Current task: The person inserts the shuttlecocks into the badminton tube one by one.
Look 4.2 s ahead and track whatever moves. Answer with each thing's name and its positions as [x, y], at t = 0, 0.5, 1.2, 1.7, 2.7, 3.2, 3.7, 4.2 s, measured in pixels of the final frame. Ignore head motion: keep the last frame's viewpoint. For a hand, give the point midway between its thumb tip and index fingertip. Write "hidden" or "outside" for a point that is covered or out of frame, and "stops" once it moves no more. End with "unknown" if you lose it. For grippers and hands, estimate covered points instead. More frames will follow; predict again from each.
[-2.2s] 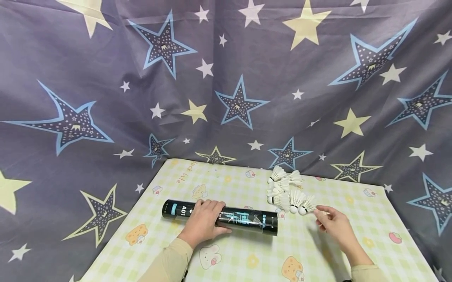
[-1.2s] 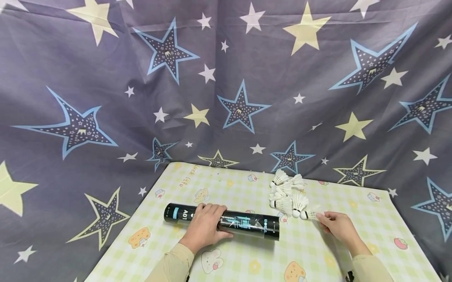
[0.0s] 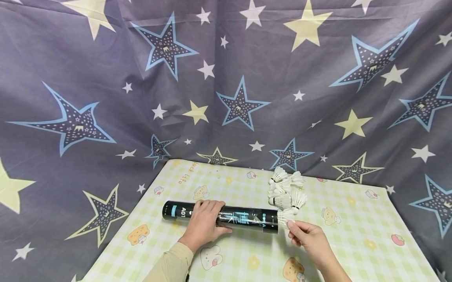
right hand: [280, 224] [270, 230] [270, 232] [270, 235] [263, 233] [259, 234] [277, 225] [301, 200]

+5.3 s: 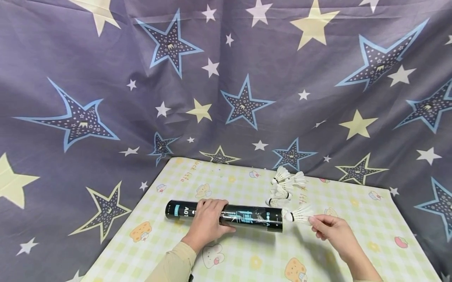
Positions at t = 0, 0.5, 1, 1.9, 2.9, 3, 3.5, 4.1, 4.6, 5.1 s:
white shuttlecock: [299, 215] [287, 219] [286, 220] hidden hidden hidden hidden hidden hidden hidden
white shuttlecock: [279, 203] [279, 203] [279, 203] [279, 203] [279, 203] [279, 203] [279, 203] [278, 204] [293, 211] [303, 220]
right hand: [301, 218] [280, 225] [278, 229] [277, 234] [279, 222] [284, 215] [281, 205] [273, 207] [292, 213] [300, 223]

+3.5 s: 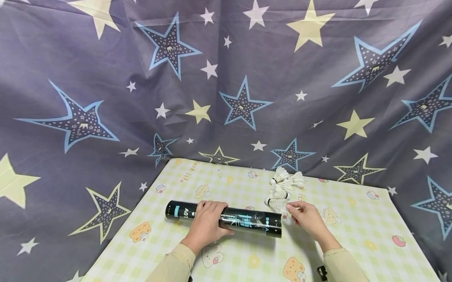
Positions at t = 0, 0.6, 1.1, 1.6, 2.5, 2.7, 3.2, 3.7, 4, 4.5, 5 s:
black badminton tube: [223, 218] [224, 218] [224, 218] [224, 217] [226, 212] [226, 212] [226, 213] [226, 213] [226, 214] [225, 210] [216, 210]
white shuttlecock: [278, 204] [275, 204] [290, 211] [297, 219] [290, 210] [289, 209] [289, 209] [287, 211] [287, 213] hidden hidden
left hand: [225, 218] [226, 219] [226, 219] [226, 218] [229, 213] [228, 212] [228, 212] [229, 213] [229, 214] [227, 211] [220, 208]
right hand: [280, 205] [272, 207] [291, 213] [299, 223] [284, 223] [282, 226] [278, 226] [279, 229] [277, 231] [277, 220] [287, 200]

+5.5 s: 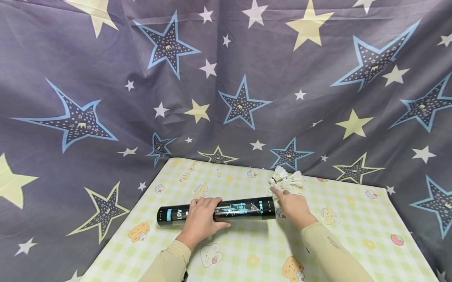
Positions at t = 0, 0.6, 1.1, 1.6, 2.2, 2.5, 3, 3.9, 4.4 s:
white shuttlecock: [283, 192] [288, 193] [291, 203] [283, 212] [282, 212] [280, 213] hidden hidden hidden
right hand: [269, 193] [284, 197] [292, 207] [276, 217] [276, 218] [271, 221] [267, 227] [268, 233] [289, 202]

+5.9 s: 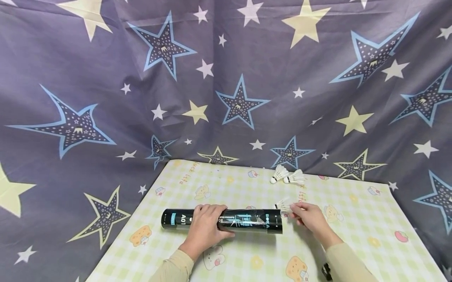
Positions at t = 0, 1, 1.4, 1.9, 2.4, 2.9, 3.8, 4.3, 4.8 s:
white shuttlecock: [286, 205] [288, 219] [287, 221] [284, 222] hidden hidden hidden hidden hidden
white shuttlecock: [295, 178] [295, 178] [295, 178] [295, 178] [295, 178] [295, 178] [294, 179] [291, 199] [293, 221]
right hand: [284, 205] [278, 232] [273, 235] [270, 239] [268, 229] [298, 194] [291, 183] [292, 198] [284, 225]

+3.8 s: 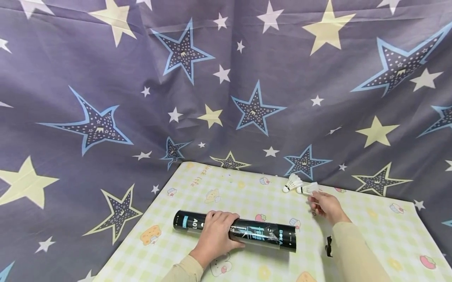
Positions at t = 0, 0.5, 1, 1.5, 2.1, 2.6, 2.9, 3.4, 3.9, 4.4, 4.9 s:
white shuttlecock: [309, 189] [305, 210] [306, 234] [303, 236] [301, 236] hidden hidden hidden hidden hidden hidden
right hand: [304, 192] [305, 209] [296, 236] [284, 242] [282, 246] [281, 245] [291, 237] [302, 213] [296, 198] [294, 190] [296, 181]

